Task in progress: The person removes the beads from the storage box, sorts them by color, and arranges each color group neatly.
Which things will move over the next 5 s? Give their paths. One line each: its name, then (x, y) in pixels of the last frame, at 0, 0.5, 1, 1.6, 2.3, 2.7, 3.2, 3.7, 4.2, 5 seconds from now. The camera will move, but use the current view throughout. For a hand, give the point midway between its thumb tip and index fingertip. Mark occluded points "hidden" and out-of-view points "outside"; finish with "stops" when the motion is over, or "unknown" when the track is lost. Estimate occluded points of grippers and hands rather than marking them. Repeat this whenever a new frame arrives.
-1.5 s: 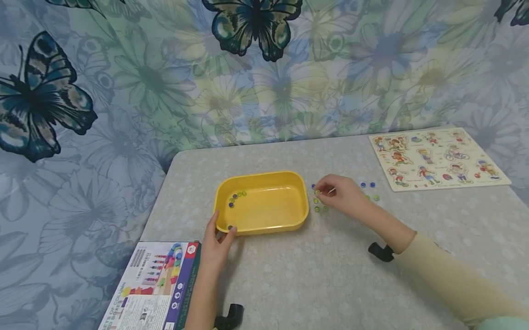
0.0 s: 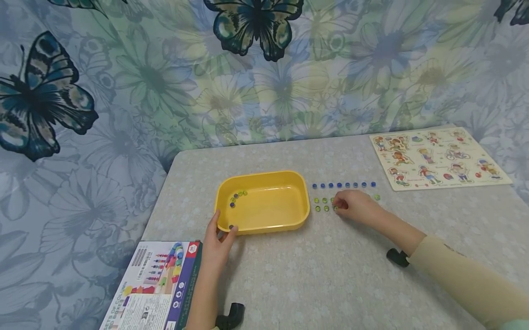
green glass bead: (245, 192) (245, 192) (245, 192) hidden hidden (258, 198) (337, 196) (344, 207) stops
right hand: (328, 210) (298, 193) (246, 196) (239, 195) (241, 200) (252, 200) (328, 197) (337, 209) (337, 210) (283, 198)

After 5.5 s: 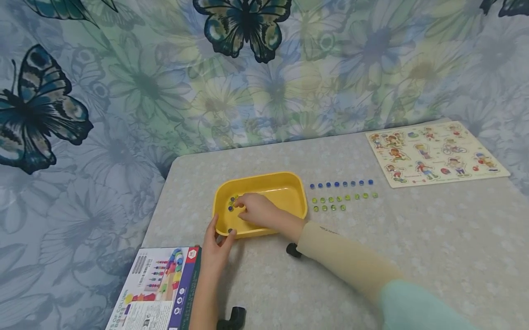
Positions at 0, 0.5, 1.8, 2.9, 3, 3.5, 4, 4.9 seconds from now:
blue glass bead: (231, 208) (230, 208) (243, 209) (314, 192) stops
right hand: (230, 211) (224, 208) (236, 211) (305, 195) (305, 195) (305, 184) (258, 200) (232, 199)

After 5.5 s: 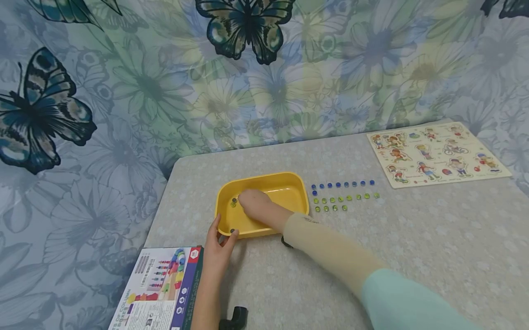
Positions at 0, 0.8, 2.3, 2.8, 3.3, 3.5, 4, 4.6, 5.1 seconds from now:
green glass bead: hidden (290, 194) (353, 206) stops
right hand: (239, 205) (283, 198) (345, 207) (329, 190) (256, 203) (239, 208) (225, 205) (226, 209) (228, 211)

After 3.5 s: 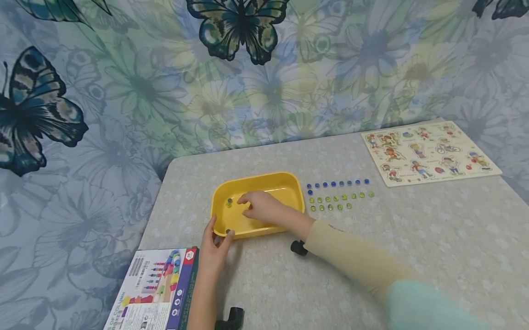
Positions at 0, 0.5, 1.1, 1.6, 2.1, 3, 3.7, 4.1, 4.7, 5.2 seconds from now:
green glass bead: (229, 204) hidden hidden (229, 211) (270, 203) (360, 202) (357, 206) stops
right hand: (234, 208) (221, 206) (222, 209) (224, 212) (261, 206) (352, 205) (349, 207) (348, 206) (314, 195) (240, 214)

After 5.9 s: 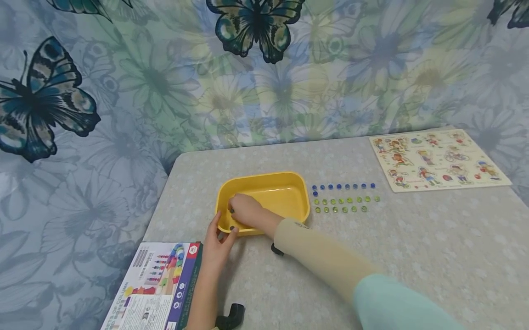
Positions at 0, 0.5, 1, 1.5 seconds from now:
blue glass bead: (233, 209) (233, 213) (276, 186) (324, 191)
right hand: (226, 211) (227, 213) (267, 188) (316, 191)

